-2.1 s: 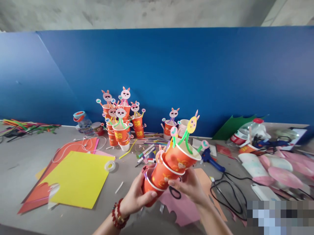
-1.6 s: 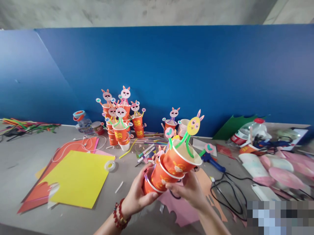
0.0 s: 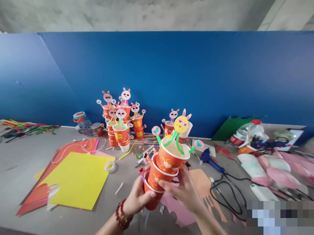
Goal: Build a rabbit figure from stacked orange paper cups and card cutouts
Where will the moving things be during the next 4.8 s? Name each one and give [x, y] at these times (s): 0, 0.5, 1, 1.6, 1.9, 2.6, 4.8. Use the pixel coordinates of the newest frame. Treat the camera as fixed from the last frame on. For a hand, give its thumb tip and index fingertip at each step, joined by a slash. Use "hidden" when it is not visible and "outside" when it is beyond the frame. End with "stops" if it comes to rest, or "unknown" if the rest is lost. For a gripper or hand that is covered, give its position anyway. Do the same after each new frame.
stacked orange cup rabbit figure with yellow face: [164, 172] [161, 171] [156, 169] [145, 168] [145, 169] hidden [109, 169]
left hand: [154, 192]/[154, 166] [154, 193]/[155, 168] [151, 188]/[150, 167] [147, 191]/[145, 168] [145, 190]/[143, 168] unknown
right hand: [160, 178]/[163, 163] [156, 180]/[159, 167] [156, 180]/[162, 161] [171, 180]/[170, 166] [169, 177]/[167, 172] [187, 185]/[185, 184] [178, 191]/[172, 185]

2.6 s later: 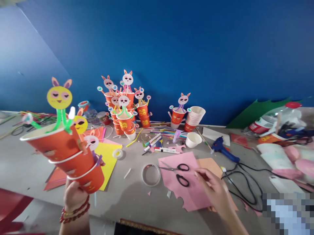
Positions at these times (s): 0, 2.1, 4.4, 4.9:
stacked orange cup rabbit figure with yellow face: hidden [115, 158] hidden [134, 166]
right hand: [196, 174]/[194, 173] [186, 179]/[180, 173] [183, 185]/[181, 181] [183, 185]/[180, 182]

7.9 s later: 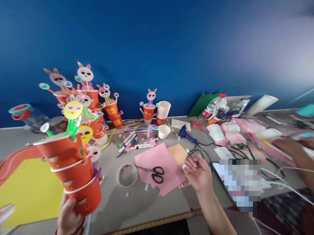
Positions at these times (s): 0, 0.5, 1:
stacked orange cup rabbit figure with yellow face: [74, 173] [100, 165] [83, 170]
left hand: [74, 194]/[79, 174] [98, 184]/[97, 166] [84, 188]/[81, 171]
right hand: [197, 155]/[196, 163] [178, 156]/[175, 158] [167, 157]/[166, 149]

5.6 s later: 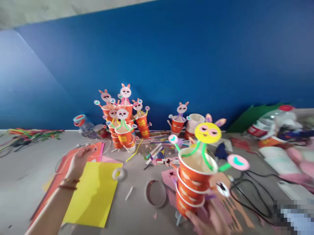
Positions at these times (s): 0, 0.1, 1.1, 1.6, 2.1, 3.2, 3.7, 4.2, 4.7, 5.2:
stacked orange cup rabbit figure with yellow face: hidden [183, 185] [181, 180] [181, 180] [178, 180] stops
small round pink paw cutout with dark heart: hidden hidden hidden [180, 202] [182, 200] [196, 188] [195, 186] [199, 190] [196, 188] [195, 187]
left hand: [96, 148]/[96, 149] [120, 169]/[118, 171] [177, 207]/[174, 201] [178, 206]/[174, 187] [174, 205]/[161, 182] [175, 203]/[158, 178] stops

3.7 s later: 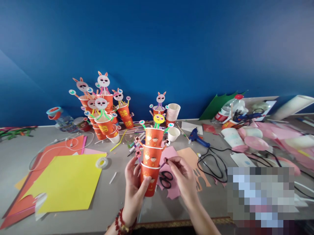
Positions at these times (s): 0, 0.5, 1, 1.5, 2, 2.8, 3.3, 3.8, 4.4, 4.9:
right hand: [169, 160]/[168, 162] [169, 161]/[171, 163] [167, 159]/[170, 162] [167, 160]/[169, 162] [166, 160]/[169, 153] [167, 158]/[166, 165] [165, 162]/[167, 167] [165, 160]/[164, 164] [163, 162]/[164, 164] [162, 163]/[164, 165]

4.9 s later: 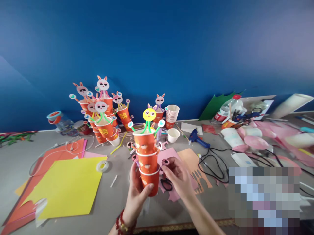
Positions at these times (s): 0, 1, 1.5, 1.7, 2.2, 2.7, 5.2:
stacked orange cup rabbit figure with yellow face: [148, 163] [140, 163] [144, 164] [144, 164] [155, 162] [154, 165] [143, 163]
small round pink paw cutout with dark heart: [165, 163] [156, 168] [164, 166] [164, 165] [174, 164] [173, 167] [155, 161]
left hand: [150, 181]/[137, 160] [141, 184]/[137, 163] [147, 185]/[135, 163] [148, 185]/[136, 163] [139, 176]/[136, 160] [137, 163]/[138, 162] [134, 170]/[152, 175]
right hand: [162, 164]/[164, 166] [156, 178]/[157, 171] [162, 167]/[162, 170] [161, 170]/[160, 162] [154, 181]/[155, 166] [154, 183]/[156, 167] unknown

